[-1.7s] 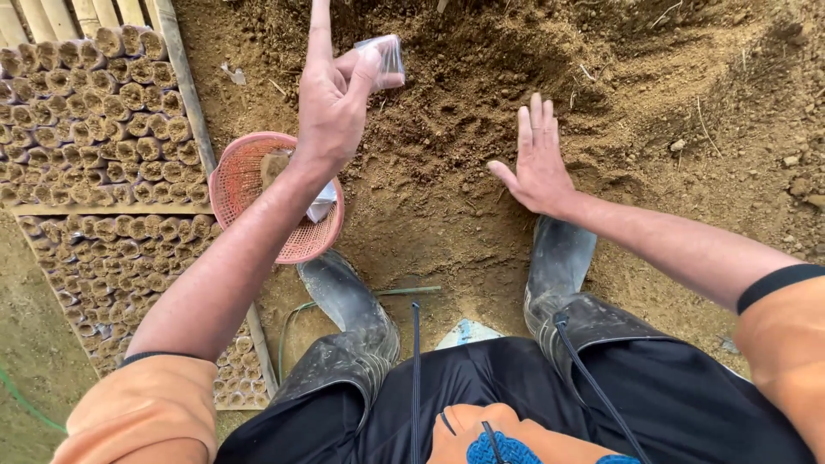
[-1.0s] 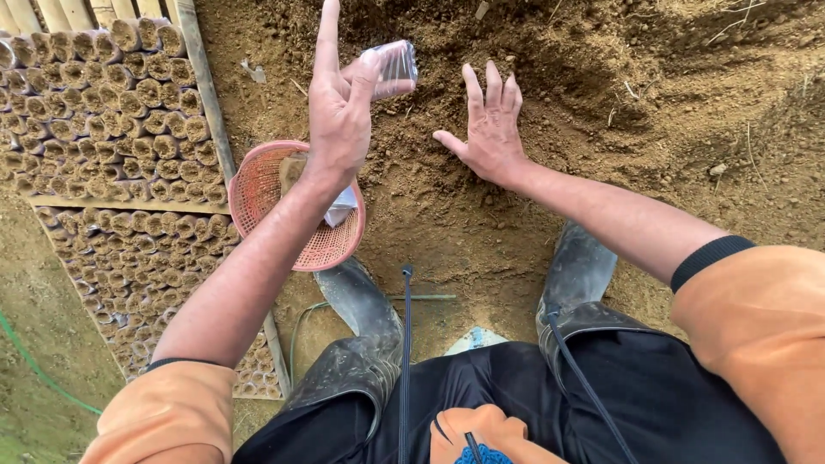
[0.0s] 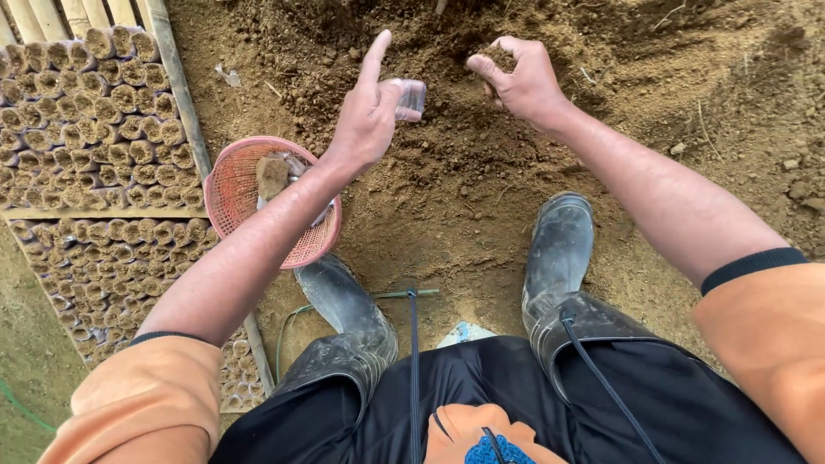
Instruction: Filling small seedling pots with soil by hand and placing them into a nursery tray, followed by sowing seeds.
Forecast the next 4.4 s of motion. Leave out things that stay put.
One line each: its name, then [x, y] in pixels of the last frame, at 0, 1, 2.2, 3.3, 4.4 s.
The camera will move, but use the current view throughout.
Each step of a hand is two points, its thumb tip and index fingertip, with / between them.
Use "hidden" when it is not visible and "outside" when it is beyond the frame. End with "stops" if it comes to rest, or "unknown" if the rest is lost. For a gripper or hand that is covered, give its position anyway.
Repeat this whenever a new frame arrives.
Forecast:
small clear plastic seedling bag: [407, 99] [477, 113] [466, 106] [469, 110] [448, 115]
left hand: [398, 84]/[383, 32] [478, 146]/[461, 142] [473, 140]/[457, 139] [474, 141]/[457, 141] [446, 139]/[425, 146]
right hand: [469, 61]/[478, 69] [506, 104]/[506, 105] [493, 116]/[490, 112] [496, 78]/[475, 95] [483, 126]/[473, 80]

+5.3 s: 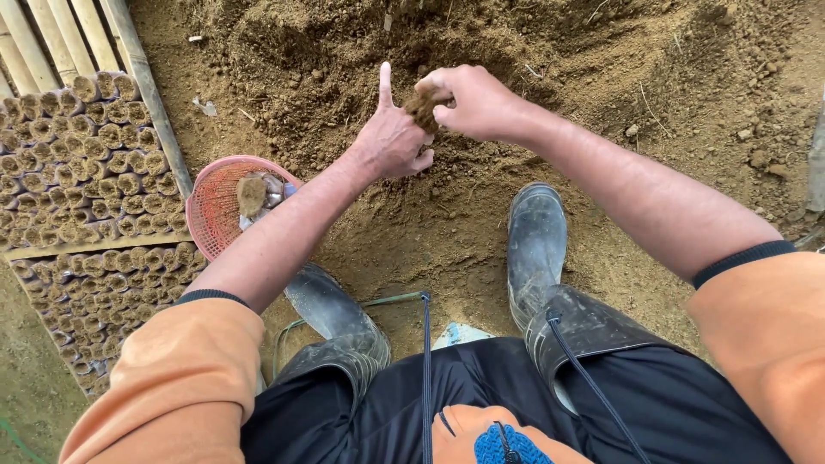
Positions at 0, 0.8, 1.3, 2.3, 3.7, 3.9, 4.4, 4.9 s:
small clear plastic seedling bag: [419, 125] [401, 121] [397, 119] [423, 126] [411, 122] [421, 123] [400, 115] [397, 128]
left hand: [425, 143]/[418, 132] [400, 141]/[382, 149] [401, 142]/[378, 150] [431, 143]/[421, 133] [417, 148]/[394, 148] [429, 142]/[407, 140] [400, 133]/[380, 145] [396, 146]/[373, 156]
right hand: [448, 112]/[420, 88] [474, 138]/[464, 103] [422, 144]/[413, 98] [446, 110]/[423, 86] [443, 120]/[426, 96] [439, 123]/[409, 88] [457, 126]/[452, 77] [434, 115]/[422, 93]

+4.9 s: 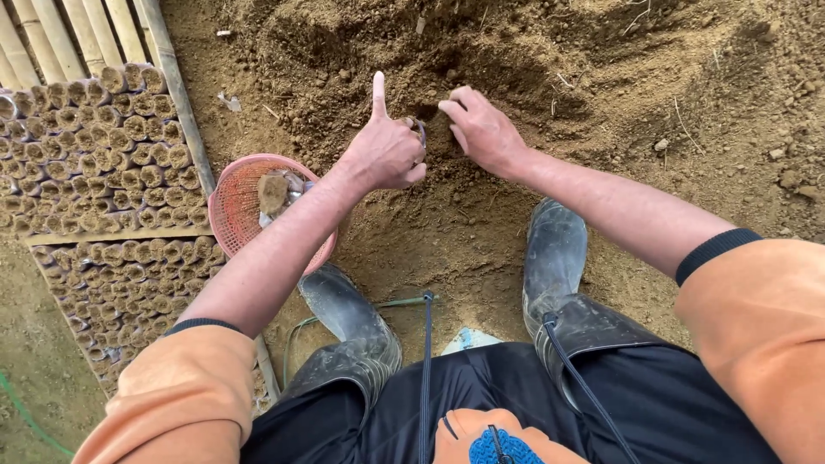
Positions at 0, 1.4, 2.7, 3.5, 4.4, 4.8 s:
small clear plastic seedling bag: [416, 133] [444, 134] [435, 137] [424, 134] [429, 133] [438, 138]
left hand: [414, 150]/[391, 159] [445, 161]/[427, 148] [435, 162]/[412, 156] [426, 157]/[401, 156] [430, 160]/[402, 159] [439, 157]/[416, 155]
right hand: [453, 121]/[442, 99] [468, 135]/[441, 94] [448, 132]/[426, 100] [493, 116]/[481, 82] [463, 122]/[453, 114] [455, 141]/[427, 108]

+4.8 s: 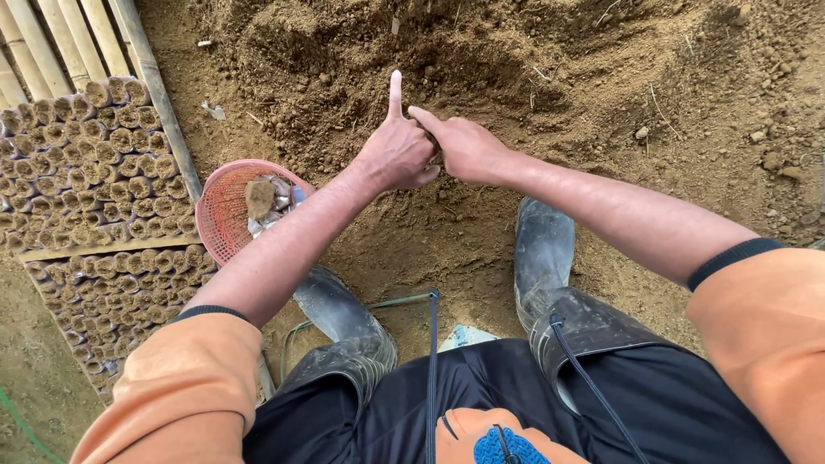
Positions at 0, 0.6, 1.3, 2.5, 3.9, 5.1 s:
small clear plastic seedling bag: [427, 135] [408, 132] [431, 133] [407, 131] [426, 139] [418, 132]
left hand: [429, 155]/[405, 153] [410, 162]/[380, 159] [434, 163]/[409, 156] [408, 161]/[379, 158] [428, 168]/[399, 156] [425, 159]/[399, 152]
right hand: [443, 138]/[414, 105] [451, 145]/[450, 111] [451, 129]/[432, 107] [449, 143]/[443, 146] [435, 133]/[408, 96] [440, 133]/[407, 95]

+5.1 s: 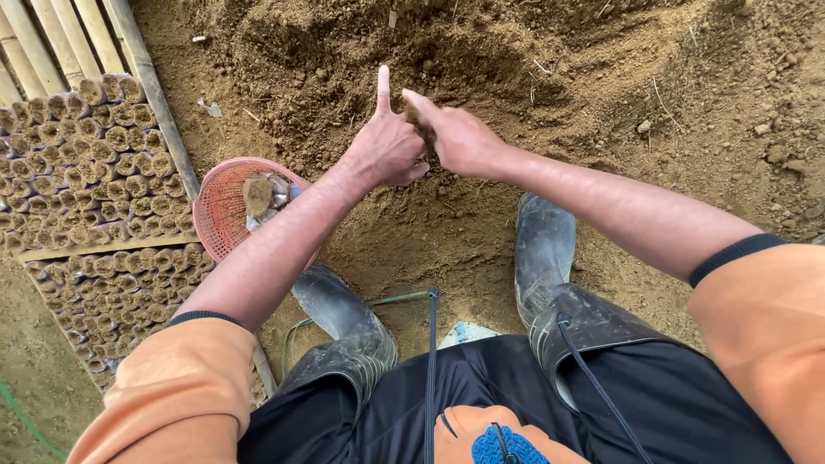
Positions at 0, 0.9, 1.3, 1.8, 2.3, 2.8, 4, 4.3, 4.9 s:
small clear plastic seedling bag: [416, 129] [444, 98] [450, 93] [344, 77] [340, 75] [359, 79] [432, 93] [440, 94] [450, 85]
left hand: [423, 157]/[397, 149] [424, 66]/[460, 94] [431, 73]/[461, 79] [327, 57]/[353, 54] [323, 54]/[349, 54] [350, 57]/[370, 61] [423, 80]/[442, 82] [426, 74]/[445, 75] [435, 71]/[459, 60]
right hand: [438, 130]/[404, 92] [466, 100]/[461, 65] [479, 75]/[472, 51] [462, 155]/[456, 123] [457, 139]/[447, 140] [491, 140]/[457, 146] [473, 55]/[450, 50] [457, 80]/[436, 50] [459, 89]/[461, 84]

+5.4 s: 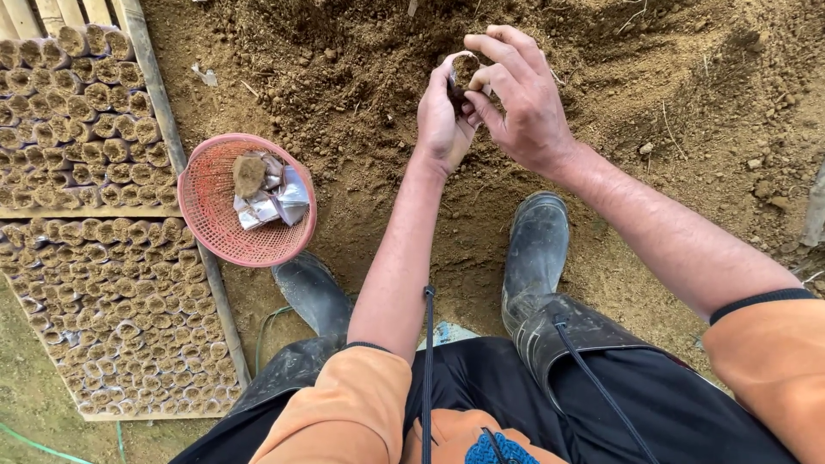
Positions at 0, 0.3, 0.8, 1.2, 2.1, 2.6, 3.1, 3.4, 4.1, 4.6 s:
small clear plastic seedling bag: [464, 79] [462, 80] [468, 75] [460, 86] [348, 85] [349, 86] [374, 90] [424, 101] [453, 95] [466, 90]
left hand: [447, 65]/[472, 55] [445, 66]/[468, 55] [451, 63]/[476, 53] [445, 62]/[469, 63] [336, 62]/[360, 73] [339, 62]/[355, 75] [366, 69]/[381, 78] [414, 84]/[433, 85] [438, 78]/[464, 69] [443, 74]/[467, 59]
right hand: [468, 90]/[478, 90] [468, 86]/[476, 73] [468, 91]/[474, 81] [455, 109]/[456, 74] [465, 141]/[454, 109] [447, 132]/[431, 129] [490, 87]/[469, 83] [509, 56]/[484, 41] [469, 110]/[449, 81] [473, 101]/[473, 91]

